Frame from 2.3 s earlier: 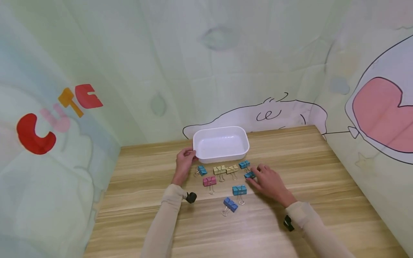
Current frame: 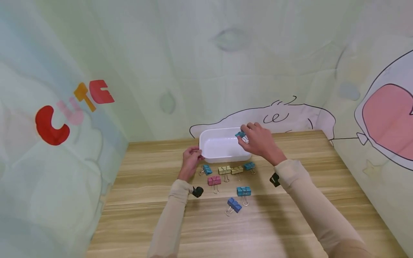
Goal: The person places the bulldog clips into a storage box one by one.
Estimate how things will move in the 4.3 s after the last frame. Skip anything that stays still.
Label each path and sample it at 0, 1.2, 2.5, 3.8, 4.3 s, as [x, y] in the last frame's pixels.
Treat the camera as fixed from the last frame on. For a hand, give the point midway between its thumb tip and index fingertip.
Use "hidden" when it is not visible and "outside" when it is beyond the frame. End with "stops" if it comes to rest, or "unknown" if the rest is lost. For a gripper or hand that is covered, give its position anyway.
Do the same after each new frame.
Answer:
teal binder clip: [241, 135] [234, 153] stops
teal binder clip: [249, 166] [249, 166] [249, 166] [251, 165] [260, 155]
right hand: [233, 134] [237, 141] [238, 167] [242, 165] [251, 156]

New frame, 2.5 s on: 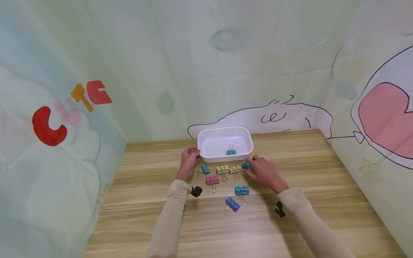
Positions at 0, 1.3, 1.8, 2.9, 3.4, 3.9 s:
teal binder clip: [247, 166] [249, 165] [258, 154] [234, 137] [227, 137] [220, 151]
right hand: [236, 166] [240, 165] [248, 155] [225, 139] [218, 138] [214, 136]

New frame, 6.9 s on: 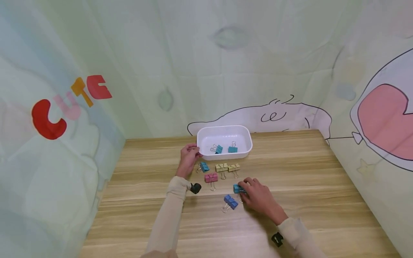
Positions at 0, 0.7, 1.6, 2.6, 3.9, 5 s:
large teal binder clip: [239, 188] [240, 186] [235, 151] [229, 130] [228, 139] [228, 139]
right hand: [231, 188] [232, 186] [227, 154] [221, 130] [218, 127] [221, 163]

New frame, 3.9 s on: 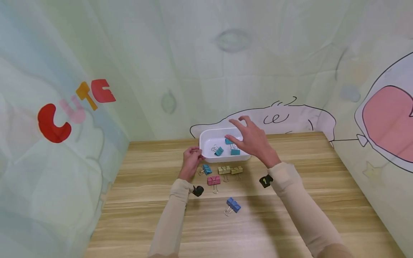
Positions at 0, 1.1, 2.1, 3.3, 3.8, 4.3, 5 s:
yellow binder clip: [237, 170] [237, 170] [236, 170] [237, 168] [234, 153] [229, 139] [226, 133]
right hand: [220, 129] [223, 165] [228, 172] [230, 169] [228, 156] [224, 141] [220, 133]

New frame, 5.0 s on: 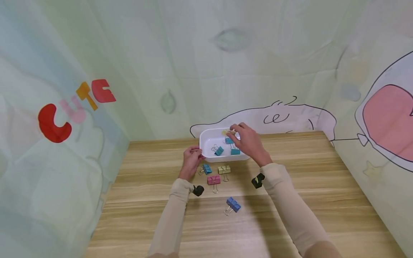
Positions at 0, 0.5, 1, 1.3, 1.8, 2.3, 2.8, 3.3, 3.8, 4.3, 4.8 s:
yellow binder clip: [226, 133] [223, 153] stops
large yellow binder clip: [224, 170] [224, 170] [224, 170] [224, 170] [224, 170] [224, 169] [224, 170] [225, 170] [226, 169] [222, 162] [223, 146]
right hand: [220, 133] [221, 134] [219, 147] [217, 160] [217, 170] [217, 171] [218, 170] [219, 170] [219, 170] [216, 164] [217, 148]

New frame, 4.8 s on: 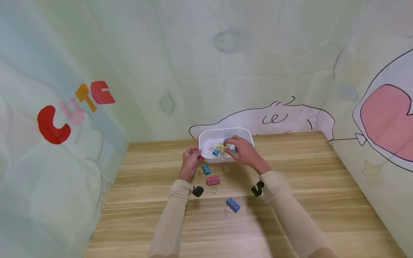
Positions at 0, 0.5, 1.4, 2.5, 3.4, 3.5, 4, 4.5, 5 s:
large yellow binder clip: [222, 146] [227, 135] [229, 152] stops
right hand: [216, 148] [221, 138] [219, 133] [212, 158] [217, 198] [218, 200] [222, 205] stops

